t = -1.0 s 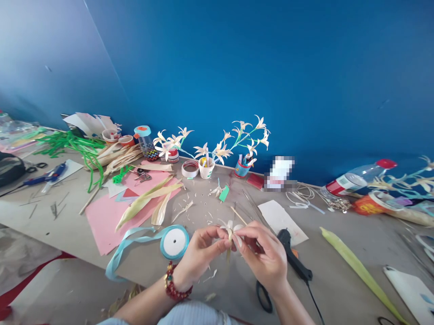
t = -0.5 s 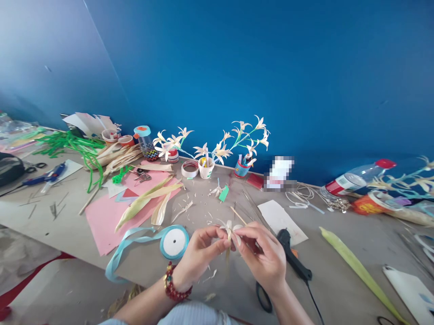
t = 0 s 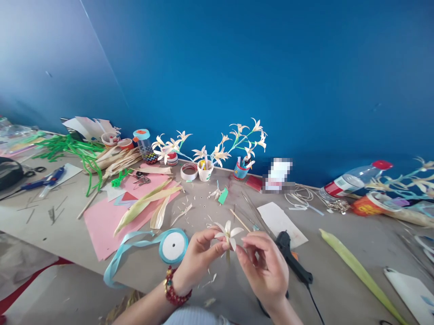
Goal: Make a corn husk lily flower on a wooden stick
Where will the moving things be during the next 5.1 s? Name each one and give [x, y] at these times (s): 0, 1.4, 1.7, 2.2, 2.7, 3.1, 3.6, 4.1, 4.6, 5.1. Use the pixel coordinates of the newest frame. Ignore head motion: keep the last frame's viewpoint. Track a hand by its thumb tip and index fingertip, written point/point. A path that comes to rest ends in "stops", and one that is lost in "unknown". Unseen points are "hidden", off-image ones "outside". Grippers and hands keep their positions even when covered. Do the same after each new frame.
white corn husk lily flower: [228, 237] [231, 258] [231, 258] [232, 258] [233, 257] [232, 251] [232, 249] [228, 240] [226, 238] [221, 233]
left hand: [229, 244]/[229, 248] [229, 260]/[236, 263] [230, 260]/[236, 264] [231, 260]/[237, 265] [231, 260]/[238, 264] [234, 257]/[235, 261] [235, 257]/[235, 261] [230, 247]/[229, 252] [227, 246]/[225, 251] [222, 244]/[220, 247]
right hand: [240, 246]/[241, 242] [238, 257]/[238, 265] [239, 257]/[239, 266] [239, 259]/[239, 266] [240, 257]/[240, 265] [237, 257]/[237, 261] [233, 254]/[237, 259] [241, 248]/[237, 250] [239, 251]/[235, 244] [229, 265]/[228, 272]

